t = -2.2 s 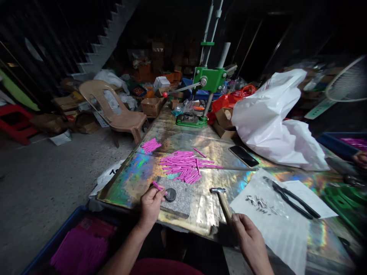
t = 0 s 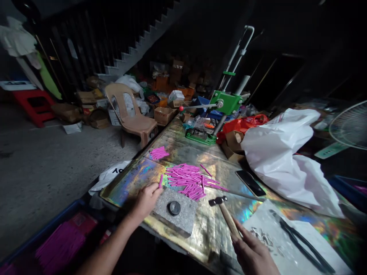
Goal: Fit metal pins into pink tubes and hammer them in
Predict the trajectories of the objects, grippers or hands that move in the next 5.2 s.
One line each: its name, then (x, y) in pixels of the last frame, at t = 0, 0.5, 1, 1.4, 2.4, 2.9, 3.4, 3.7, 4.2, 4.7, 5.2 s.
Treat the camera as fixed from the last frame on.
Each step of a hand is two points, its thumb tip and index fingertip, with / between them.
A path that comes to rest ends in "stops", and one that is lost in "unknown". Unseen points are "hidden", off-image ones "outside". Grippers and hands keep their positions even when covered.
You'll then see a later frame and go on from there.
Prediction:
wooden-handled hammer: (229, 221) (229, 236) (227, 235) (228, 235) (234, 233) (232, 240) stops
pink tube: (161, 182) (156, 185) (152, 189) (148, 191) stops
small metal pin: hidden hidden hidden hidden hidden hidden hidden (222, 245) (211, 247) stops
left hand: (161, 189)/(161, 197) (158, 184)/(159, 189) (176, 180)/(175, 178) (171, 178)/(171, 184) (214, 235)/(209, 231) (217, 238)/(209, 239) (212, 233)/(206, 235) (209, 229)/(206, 233) (206, 228)/(203, 232) (205, 232)/(204, 239) (205, 230)/(202, 235)
right hand: (235, 231)/(232, 218) (233, 242)/(228, 237) (231, 245)/(230, 238) (230, 241)/(228, 234) (239, 242)/(236, 249) (271, 243)/(271, 245) (262, 245)/(260, 253) (227, 247)/(224, 251) (216, 247)/(215, 248) (215, 249)/(215, 247) (214, 243)/(213, 237)

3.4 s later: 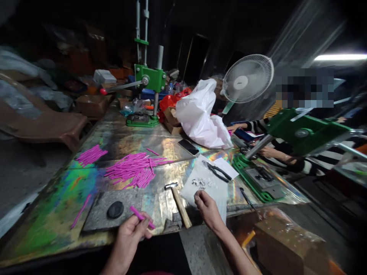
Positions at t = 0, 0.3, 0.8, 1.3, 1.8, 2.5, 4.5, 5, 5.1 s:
wooden-handled hammer: (179, 203) (179, 203) (179, 203) (179, 203) (179, 203) (178, 202) (135, 203) (177, 199) (177, 202)
pink tube: (142, 217) (138, 218) (135, 221) (138, 222) (136, 222) (91, 214) (117, 206) (70, 212) (71, 212)
small metal pin: hidden (162, 221) (150, 232) (152, 233) (152, 232) (106, 219) hidden hidden hidden
left hand: (151, 218)/(150, 220) (145, 217)/(146, 221) (141, 220)/(142, 223) (144, 222)/(145, 228) (141, 222)/(143, 225) (98, 213)/(100, 216) (110, 213)/(116, 220) (71, 217)/(72, 223) unknown
right hand: (195, 195)/(195, 202) (164, 221)/(164, 225) (152, 230)/(155, 229) (153, 232)/(156, 227) (152, 227)/(155, 219) (179, 210)/(181, 206) (144, 223)/(139, 199) (177, 204)/(179, 197) (180, 205)/(180, 199)

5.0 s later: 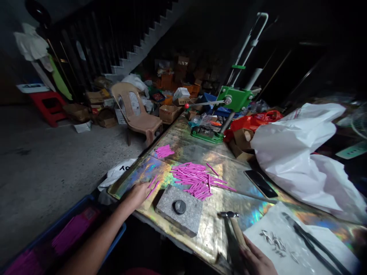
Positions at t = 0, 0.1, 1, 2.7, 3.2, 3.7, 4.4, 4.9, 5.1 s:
pink tube: hidden hidden hidden (206, 236) (207, 238) (208, 239) (213, 229) (210, 231) (210, 232)
small metal pin: hidden hidden hidden hidden hidden (300, 253) (233, 255) (225, 256) (226, 258)
right hand: (240, 241)/(238, 233) (242, 243)/(238, 236) (240, 247)/(238, 241) (280, 249)/(281, 249) (277, 246)/(278, 247) (293, 248)/(295, 258) (239, 260)/(236, 255) (231, 258)/(230, 254) (231, 258)/(231, 255)

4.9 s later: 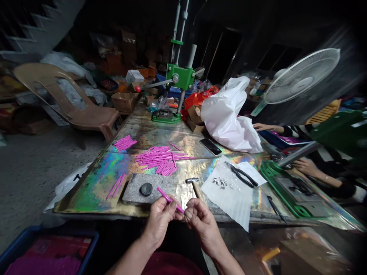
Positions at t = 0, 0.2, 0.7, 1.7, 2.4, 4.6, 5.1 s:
wooden-handled hammer: (197, 194) (197, 194) (197, 194) (198, 195) (200, 187) (201, 194) (199, 193)
pink tube: (170, 200) (171, 201) (172, 202) (132, 185) (140, 186) (120, 178) hidden
small metal pin: (184, 212) (185, 214) (184, 215) (141, 191) hidden hidden hidden
left hand: (179, 201)/(179, 206) (179, 201)/(179, 206) (179, 202)/(179, 207) (138, 186)/(139, 189) (142, 189)/(145, 192) (119, 180)/(121, 184) (165, 171)/(164, 171)
right hand: (187, 211)/(188, 208) (187, 211)/(189, 209) (186, 211)/(188, 209) (199, 200)/(201, 196) (198, 193)/(200, 195) (202, 198)/(203, 195) (202, 199)/(200, 195)

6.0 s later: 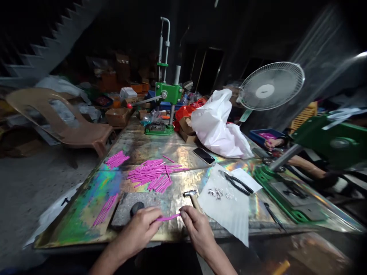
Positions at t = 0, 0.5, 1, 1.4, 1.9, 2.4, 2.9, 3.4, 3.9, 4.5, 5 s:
pink tube: (168, 218) (171, 216) (169, 218) (168, 219) (169, 218) (166, 217) (166, 218) (166, 217) (123, 205) stops
small metal pin: hidden hidden hidden hidden (212, 200) (182, 229) (181, 232) (181, 230) (136, 211) (131, 212) (131, 212)
left hand: (161, 218)/(163, 228) (181, 221)/(179, 222) (177, 221)/(174, 222) (176, 221)/(173, 223) (177, 219)/(176, 223) (174, 218)/(174, 221) (173, 218)/(173, 223) (172, 219)/(172, 222) (131, 205)/(130, 206) (130, 207)/(130, 209) (130, 208)/(130, 211)
right hand: (182, 213)/(178, 213) (182, 224)/(178, 231) (218, 193)/(220, 195) (218, 194)/(219, 195) (213, 205)/(211, 203) (185, 227)/(185, 219) (183, 229)/(184, 222) (181, 225)/(180, 215) (200, 215)/(201, 213) stops

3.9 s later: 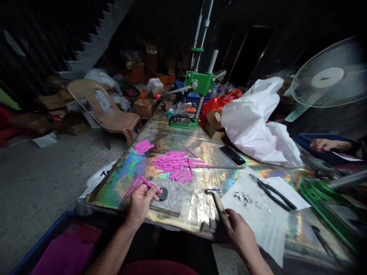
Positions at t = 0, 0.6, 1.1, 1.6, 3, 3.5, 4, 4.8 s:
wooden-handled hammer: (219, 207) (219, 206) (219, 207) (221, 207) (178, 189) (205, 201) (220, 207) (221, 205)
pink tube: (151, 186) (150, 187) (150, 188) (159, 189) (165, 187) (132, 176) hidden hidden
left hand: (158, 187)/(157, 188) (156, 189)/(156, 191) (156, 190)/(156, 192) (159, 191)/(163, 195) (160, 191)/(163, 197) (131, 183)/(133, 188) (141, 179)/(142, 183) unknown
right hand: (223, 213)/(223, 212) (222, 215)/(222, 212) (222, 215)/(223, 212) (223, 214)/(223, 214) (198, 206)/(186, 189) unknown

